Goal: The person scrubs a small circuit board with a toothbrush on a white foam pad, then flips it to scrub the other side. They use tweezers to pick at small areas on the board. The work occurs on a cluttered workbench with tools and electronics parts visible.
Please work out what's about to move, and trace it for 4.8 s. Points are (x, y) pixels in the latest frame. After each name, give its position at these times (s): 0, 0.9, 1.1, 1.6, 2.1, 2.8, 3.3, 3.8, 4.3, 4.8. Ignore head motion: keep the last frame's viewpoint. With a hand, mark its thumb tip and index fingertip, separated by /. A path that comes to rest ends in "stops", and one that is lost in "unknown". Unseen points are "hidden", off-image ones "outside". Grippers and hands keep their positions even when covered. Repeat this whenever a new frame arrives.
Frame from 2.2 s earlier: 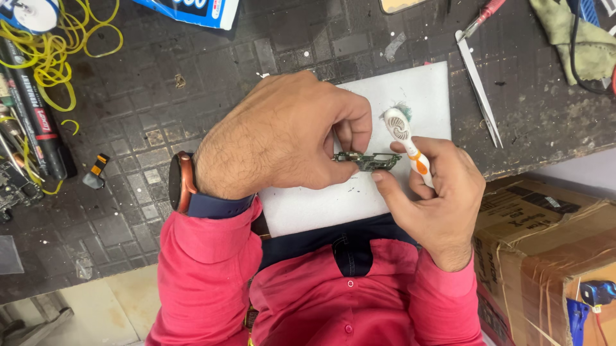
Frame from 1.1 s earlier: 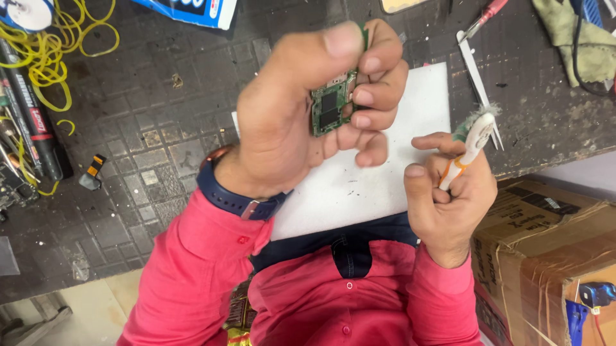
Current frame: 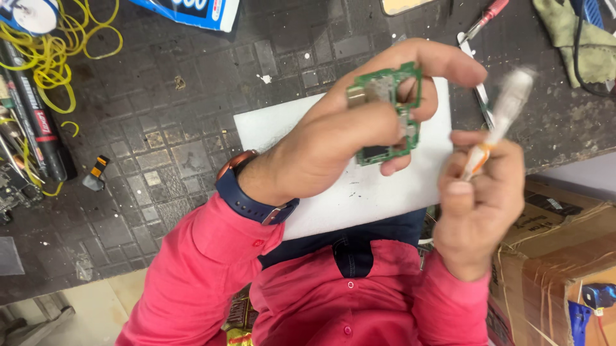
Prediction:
small green circuit board: (385, 113) (408, 139) (392, 143) (384, 137) (380, 139) (376, 144) stops
orange and white toothbrush: (493, 135) (516, 78) stops
metal tweezers: (480, 91) (479, 87) (482, 91) (536, 125) (518, 132) (487, 129) (480, 130) (476, 129) (476, 131) (472, 134)
white foam pad: (354, 154) (381, 155) (376, 155) (368, 151) stops
left hand: (384, 135)/(449, 85) (408, 147)/(413, 124) (397, 150)/(393, 129) (387, 141)/(398, 127) (382, 143)/(391, 122) (385, 149)/(389, 135) (389, 152)/(391, 137) (386, 149)/(391, 139) (378, 152)/(387, 140) (378, 153)/(386, 143)
right hand: (459, 178)/(458, 145) (488, 134)/(496, 115) (505, 147)/(503, 114) (523, 169)/(519, 147) (488, 140)/(485, 136) (444, 143)/(452, 137) (442, 141)/(450, 138) (439, 144)/(447, 139) (439, 147)/(449, 142) (434, 149)/(443, 144)

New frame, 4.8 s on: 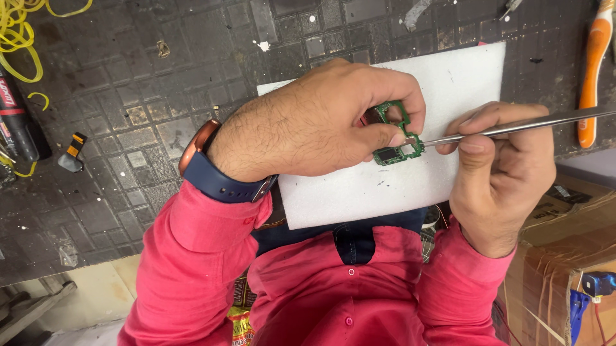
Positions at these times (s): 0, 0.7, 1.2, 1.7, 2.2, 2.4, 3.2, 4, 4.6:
small green circuit board: (394, 133) (392, 135) (392, 135) (405, 121) (401, 128) (401, 128) (394, 135) (396, 128) (395, 129)
metal tweezers: (527, 124) (525, 170) (525, 195) (492, 209) (487, 202) (483, 202) (476, 209) (514, 191) (521, 161)
left hand: (397, 139)/(408, 127) (397, 141)/(408, 130) (398, 142)/(406, 128) (406, 126)/(404, 113) (405, 126)/(410, 116) (406, 128)/(410, 118) (401, 136)/(405, 126) (406, 132)/(401, 118) (405, 132)/(406, 122)
right hand: (466, 137)/(473, 129) (453, 161)/(473, 150) (453, 172)/(479, 156) (456, 179)/(495, 171) (453, 169)/(491, 158) (445, 172)/(484, 161) (437, 166)/(466, 171) (473, 156)/(504, 148) (449, 137)/(467, 139)

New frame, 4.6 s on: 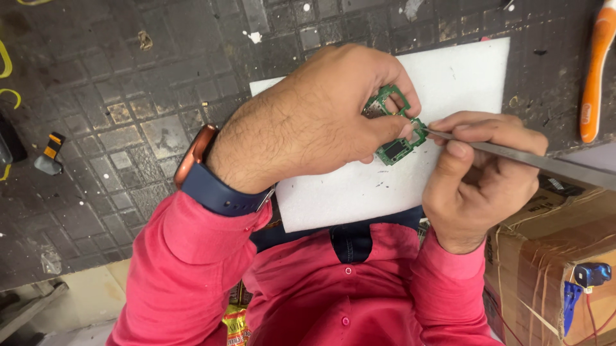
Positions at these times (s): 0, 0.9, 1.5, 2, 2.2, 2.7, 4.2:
small green circuit board: (395, 125) (393, 130) (403, 122) (396, 111) (397, 110) (394, 116) (401, 110)
metal tweezers: (527, 158) (525, 163) (541, 164) (527, 152) (521, 147) (518, 151) (541, 157)
left hand: (406, 128)/(405, 117) (401, 130)/(406, 115) (410, 123)/(411, 96) (404, 108)/(402, 91) stops
right hand: (452, 133)/(469, 134) (449, 134)/(469, 138) (479, 145)/(493, 137) (446, 132)/(457, 130) (447, 137)/(456, 133) (438, 130)/(448, 130) (446, 133)/(459, 127)

